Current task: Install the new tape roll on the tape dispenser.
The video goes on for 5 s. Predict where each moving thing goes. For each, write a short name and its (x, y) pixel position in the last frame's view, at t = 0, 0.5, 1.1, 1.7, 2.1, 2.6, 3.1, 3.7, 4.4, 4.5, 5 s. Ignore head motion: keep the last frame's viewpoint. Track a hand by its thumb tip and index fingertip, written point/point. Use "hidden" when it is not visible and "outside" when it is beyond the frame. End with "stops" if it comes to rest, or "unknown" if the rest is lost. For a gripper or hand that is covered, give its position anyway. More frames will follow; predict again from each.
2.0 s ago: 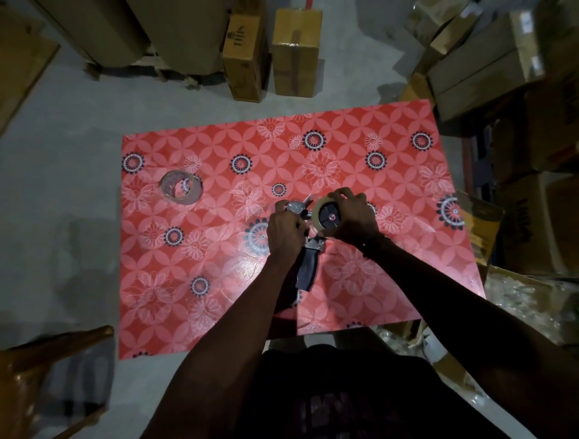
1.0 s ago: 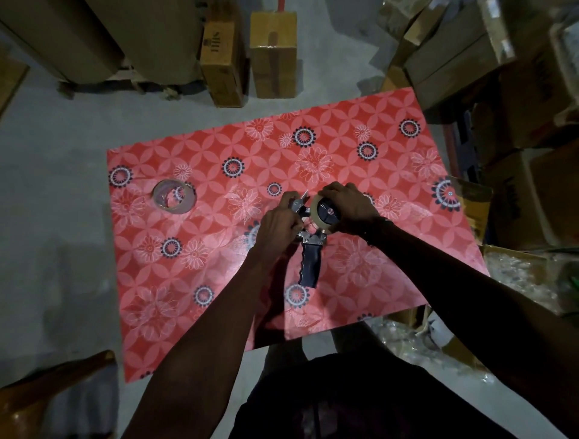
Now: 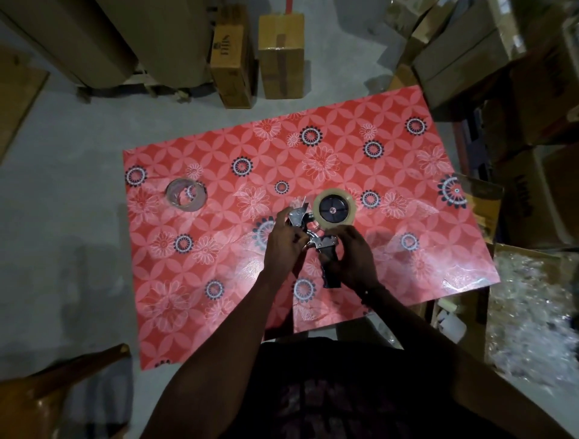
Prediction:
black tape dispenser gun: (322, 239) (316, 241) (315, 239) (319, 234) (320, 233) (321, 233) (319, 234) (319, 234) (320, 234) (320, 233) (318, 226)
yellowish clear tape roll: (334, 209) (327, 210) (320, 205) (304, 204) stops
left hand: (304, 239)/(305, 244) (299, 246)/(295, 254) (293, 251)/(291, 253) (289, 258)/(289, 257) (281, 257)/(288, 261) (287, 253)/(287, 257) (280, 257)/(286, 260) (284, 253)/(287, 254) (299, 246)/(285, 234) (289, 247)/(283, 234) (289, 241)/(283, 228)
right hand: (321, 255)/(327, 236) (321, 258)/(325, 239) (317, 248)/(323, 233) (333, 244)/(325, 224) (333, 241)/(323, 224) (335, 242)/(324, 224) (327, 255)/(326, 224) (317, 248)/(329, 208) (323, 240)/(333, 221) (322, 240)/(333, 221) (319, 222)/(332, 216)

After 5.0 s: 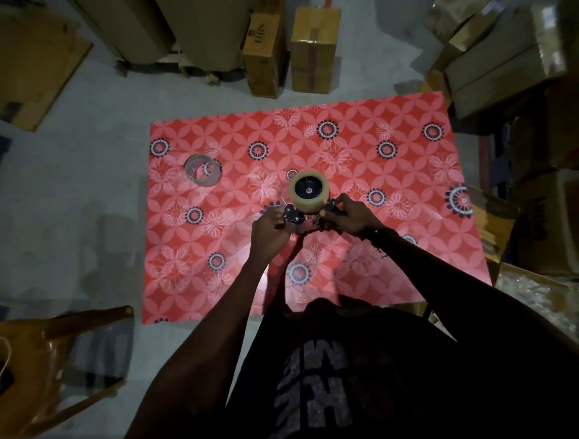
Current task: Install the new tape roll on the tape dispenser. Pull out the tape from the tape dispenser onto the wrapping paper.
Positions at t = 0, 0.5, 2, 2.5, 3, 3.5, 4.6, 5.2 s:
black tape dispenser gun: (320, 215) (319, 190) (308, 95) (306, 135) (355, 179) (375, 238) (371, 244) (367, 242)
yellowish clear tape roll: (309, 190) (316, 166) (296, 21) (298, 74) (360, 128) (372, 209) (367, 214) (361, 212)
left hand: (291, 225)/(288, 212) (296, 183)/(285, 165) (253, 92)/(260, 91) (264, 124)/(269, 133) (290, 176)/(289, 166) (316, 267)/(306, 232) (310, 280)/(304, 242) (311, 281)/(304, 242)
right hand: (322, 211)/(335, 207) (329, 178)/(341, 187) (316, 87)/(338, 82) (306, 143)/(329, 131) (349, 190)/(380, 180) (370, 252)/(395, 243) (363, 255)/(385, 248) (357, 255)/(383, 239)

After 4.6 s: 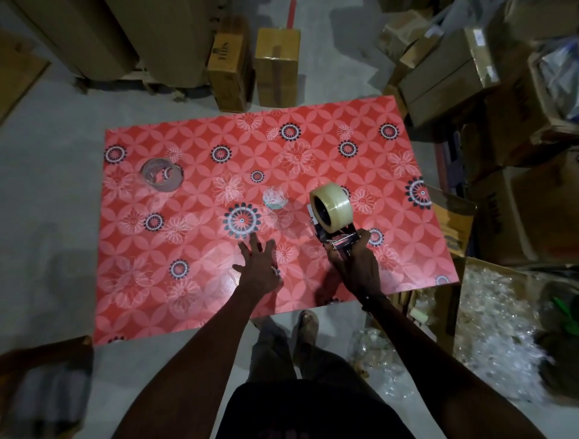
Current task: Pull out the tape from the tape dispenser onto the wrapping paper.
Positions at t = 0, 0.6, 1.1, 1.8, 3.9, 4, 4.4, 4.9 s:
black tape dispenser gun: (337, 236) (333, 235) (341, 250) (349, 265) hidden (421, 395) (428, 387) (422, 321)
yellowish clear tape roll: (330, 206) (325, 206) (333, 221) (342, 235) hidden (423, 361) (429, 350) (424, 281)
left hand: (279, 280)/(271, 241) (280, 281)/(271, 242) (279, 285)/(271, 245) (305, 303)/(294, 257) (315, 302)/(288, 255) (311, 302)/(294, 258) (300, 296)/(284, 288) (281, 307)/(276, 295)
right hand: (330, 248)/(351, 239) (324, 249)/(349, 231) (332, 269)/(358, 248) (342, 275)/(370, 259) unknown

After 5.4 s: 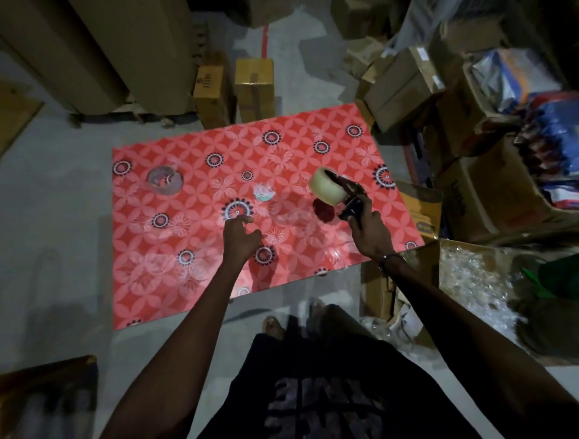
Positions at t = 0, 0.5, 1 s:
black tape dispenser gun: (351, 199) (336, 169) (331, 166)
yellowish clear tape roll: (328, 186) (320, 174) (317, 169)
left hand: (258, 234)/(254, 225) (253, 211)/(243, 204) (249, 204)/(241, 196)
right hand: (349, 216)/(360, 195) (342, 193)/(346, 176) (334, 197)/(337, 177)

